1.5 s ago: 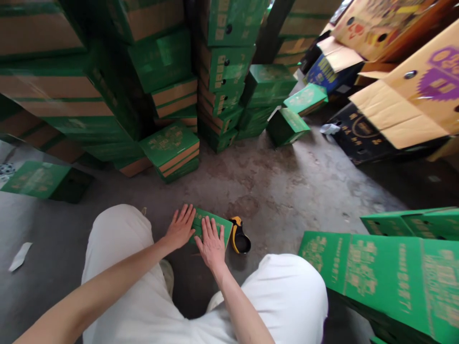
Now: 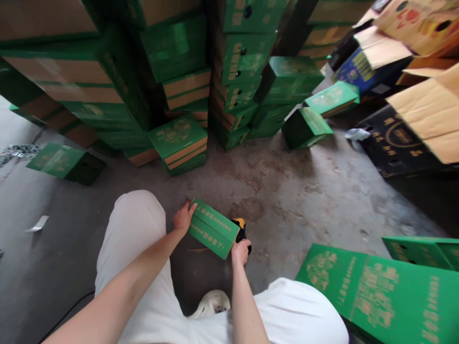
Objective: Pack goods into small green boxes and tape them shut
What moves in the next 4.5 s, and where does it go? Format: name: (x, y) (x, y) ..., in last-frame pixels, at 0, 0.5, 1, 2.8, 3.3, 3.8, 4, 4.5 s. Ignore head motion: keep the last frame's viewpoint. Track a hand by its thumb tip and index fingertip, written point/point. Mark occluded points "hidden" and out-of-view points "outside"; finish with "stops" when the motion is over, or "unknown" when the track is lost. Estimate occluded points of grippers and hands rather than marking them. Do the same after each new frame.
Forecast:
small green cardboard box: (212, 229) (211, 229) hidden (198, 229) (201, 229) (207, 228) (208, 228) (210, 230)
yellow and black tape dispenser: (242, 234) (253, 227) (202, 222) (202, 224) (203, 224) (230, 244) (231, 245) (238, 254)
right hand: (233, 237)/(242, 239) (255, 222)/(251, 234) (203, 223)/(209, 227) (202, 222)/(213, 233) (203, 221)/(213, 233) (226, 238)/(237, 251) (230, 243)/(241, 255) (238, 252)/(247, 264)

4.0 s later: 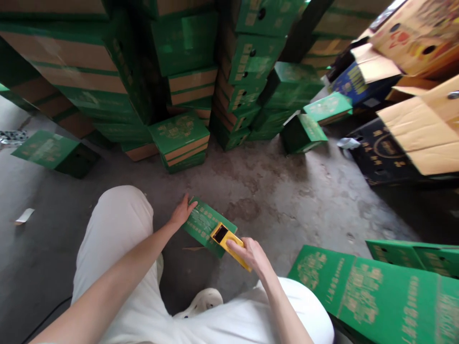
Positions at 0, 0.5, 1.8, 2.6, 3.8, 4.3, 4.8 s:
yellow and black tape dispenser: (229, 244) (236, 252) (248, 250) hidden (242, 253) stops
left hand: (194, 201)/(189, 192) (210, 236)/(219, 221) (218, 260)/(235, 238) (210, 223)/(200, 210) (194, 197)/(194, 199) (196, 198)/(196, 199) (208, 205)/(205, 208)
right hand: (229, 242)/(239, 254) (237, 251)/(245, 263) (250, 248)/(255, 254) unknown

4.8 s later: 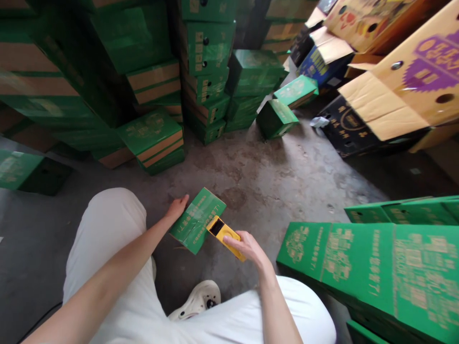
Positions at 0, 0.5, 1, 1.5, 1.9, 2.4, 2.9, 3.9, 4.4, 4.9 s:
small green cardboard box: (197, 220) (201, 218) (192, 213) (183, 207) (196, 222) (190, 215) (185, 212) (181, 207) (180, 210) (186, 228)
yellow and black tape dispenser: (225, 236) (239, 245) (219, 229) (206, 218) (226, 241) (212, 228) (201, 218) (213, 237) (209, 231) (203, 229)
left hand: (191, 198)/(190, 203) (199, 205)/(196, 206) (189, 196)/(183, 197) (187, 194)/(179, 186) (188, 198)/(189, 202) (191, 197)/(183, 185) (187, 197)/(179, 187) (181, 190)/(173, 186) (184, 201)/(176, 192) (186, 211)/(184, 214)
right hand: (225, 237)/(232, 245) (239, 246)/(244, 253) (218, 233)/(225, 238) (209, 225)/(211, 228) (223, 240)/(230, 248) (213, 231)/(216, 235) (202, 223)/(205, 228) (212, 239)/(216, 245) (208, 230)/(213, 240) unknown

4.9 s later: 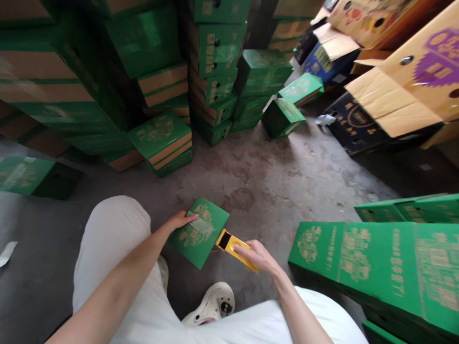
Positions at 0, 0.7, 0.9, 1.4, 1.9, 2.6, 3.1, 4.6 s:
small green cardboard box: (199, 232) (189, 223) (183, 220) (182, 217) (192, 228) (199, 231) (199, 231) (195, 226)
yellow and black tape dispenser: (220, 235) (213, 230) (229, 242) (220, 236) (227, 242) (225, 241) (239, 249) (244, 243)
left hand: (197, 215)/(194, 217) (188, 198)/(183, 195) (182, 195)/(178, 199) (178, 192)/(171, 204) (186, 200)/(184, 212) (200, 207)/(192, 197) (207, 218)/(195, 197) (199, 211)/(188, 197)

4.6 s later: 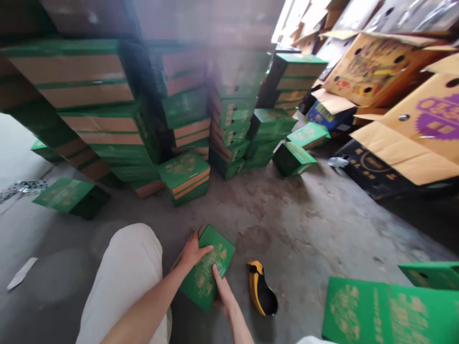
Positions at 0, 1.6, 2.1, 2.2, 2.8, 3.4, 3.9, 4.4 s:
small green cardboard box: (206, 266) (186, 159) stops
small green cardboard box: hidden hidden hidden hidden (232, 242) (221, 260) stops
left hand: (211, 247)/(200, 231) (227, 254)/(227, 255) (234, 250)/(234, 249) (233, 251)/(235, 245) (190, 203)/(197, 202) (215, 229)/(224, 231) (218, 231)/(225, 233) (219, 227)/(226, 228)

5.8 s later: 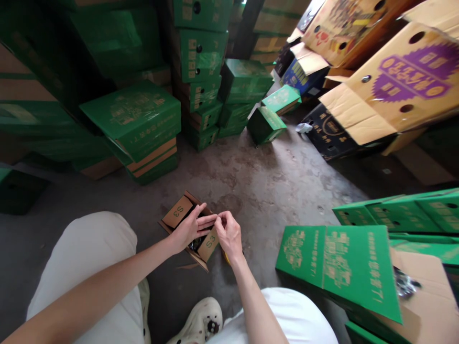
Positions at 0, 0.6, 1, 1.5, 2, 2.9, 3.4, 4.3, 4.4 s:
left hand: (200, 205)/(205, 204) (199, 204)/(205, 202) (196, 197)/(197, 188) (178, 218)/(173, 211) (178, 216)/(173, 212) unknown
right hand: (219, 217)/(217, 221) (221, 218)/(215, 219) (219, 213)/(217, 218) (209, 241)/(210, 243) (188, 251)/(200, 249) (188, 245)/(192, 253) (201, 224)/(202, 222) (200, 233)/(194, 216) (199, 230)/(194, 216)

